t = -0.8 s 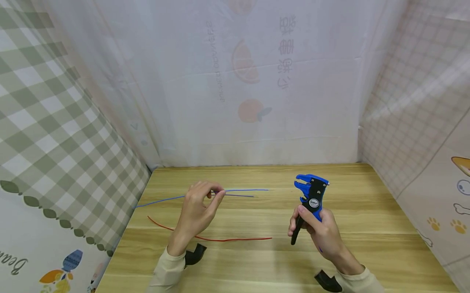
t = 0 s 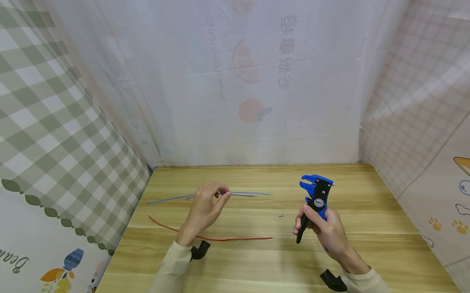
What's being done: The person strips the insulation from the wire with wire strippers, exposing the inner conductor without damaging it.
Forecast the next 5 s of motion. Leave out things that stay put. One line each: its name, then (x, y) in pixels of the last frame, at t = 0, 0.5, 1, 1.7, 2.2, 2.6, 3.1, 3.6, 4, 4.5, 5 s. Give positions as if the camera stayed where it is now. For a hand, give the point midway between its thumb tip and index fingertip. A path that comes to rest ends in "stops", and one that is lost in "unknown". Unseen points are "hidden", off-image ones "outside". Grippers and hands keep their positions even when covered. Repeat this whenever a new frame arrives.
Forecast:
long blue wire: (211, 194) (214, 195) (214, 196) (211, 199) (211, 200) (209, 200) (207, 200) (208, 200) (208, 200) (208, 201) (203, 202)
left hand: (235, 196) (237, 199) (236, 200) (234, 200) (232, 201) (231, 202) (231, 202) (231, 202) (231, 203) (236, 203) (240, 214)

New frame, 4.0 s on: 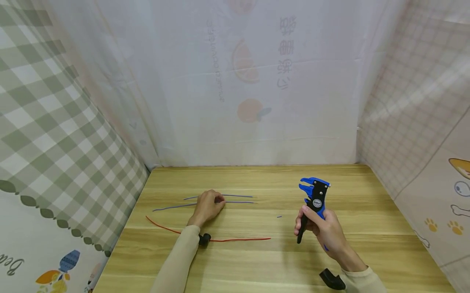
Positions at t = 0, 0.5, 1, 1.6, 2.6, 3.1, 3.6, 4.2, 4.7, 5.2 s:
blue and black wire stripper: (318, 195) (319, 194) (318, 195) (317, 196) (317, 198) (317, 198) (316, 198) (316, 197) (314, 198) (304, 204)
red wire: (211, 240) (211, 240) (211, 240) (211, 240) (204, 240) (204, 240) (203, 240) (204, 224) (207, 210) (203, 201)
left hand: (229, 203) (234, 204) (239, 215) (241, 230) (242, 242) (241, 242) (239, 239) (232, 220) (229, 207) (228, 202)
right hand: (307, 214) (309, 213) (309, 213) (308, 214) (307, 215) (308, 215) (306, 215) (307, 215) (305, 216) (296, 226)

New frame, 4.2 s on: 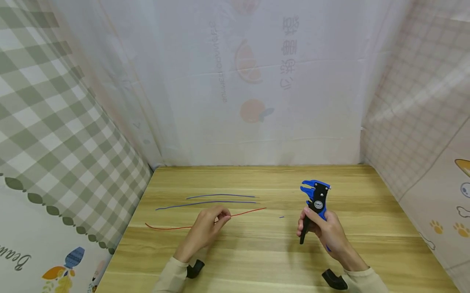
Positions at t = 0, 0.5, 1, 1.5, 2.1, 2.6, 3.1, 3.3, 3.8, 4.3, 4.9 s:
blue and black wire stripper: (319, 197) (317, 198) (307, 204) (303, 206) (303, 207) (301, 207) (299, 206) stops
red wire: (206, 223) (208, 209) (204, 201) (208, 200) (208, 197) stops
left hand: (235, 220) (231, 206) (230, 202) (232, 201) (231, 199) (232, 198) (234, 198) (235, 198) (237, 199) stops
right hand: (309, 215) (308, 217) (299, 226) (297, 228) (296, 229) (294, 228) (292, 228) stops

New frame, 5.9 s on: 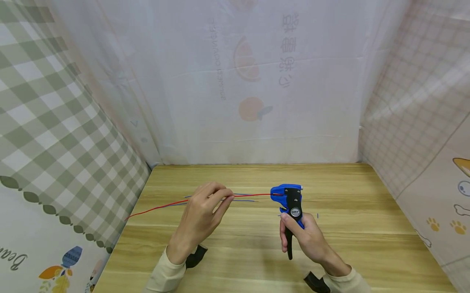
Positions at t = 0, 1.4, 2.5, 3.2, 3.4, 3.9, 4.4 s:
blue and black wire stripper: (294, 204) (292, 206) (294, 204) (294, 203) (294, 203) (303, 201) (307, 201)
red wire: (206, 198) (206, 199) (206, 198) (207, 197) (207, 197) (196, 197) (196, 198)
left hand: (238, 199) (237, 201) (236, 200) (236, 200) (236, 201) (225, 197) (226, 198)
right hand: (288, 227) (286, 229) (289, 228) (289, 228) (289, 228) (296, 224) (299, 222)

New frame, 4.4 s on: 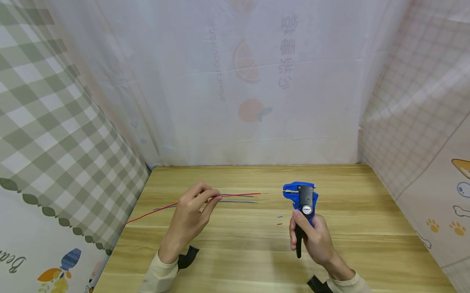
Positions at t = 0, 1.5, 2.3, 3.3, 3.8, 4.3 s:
blue and black wire stripper: (306, 202) (310, 203) (312, 201) (309, 194) (305, 192) (301, 189)
red wire: (195, 199) (195, 207) (195, 214) stops
left hand: (225, 200) (230, 208) (232, 213) stops
right hand: (299, 224) (299, 224) (302, 220) (298, 213) (297, 209) (295, 204)

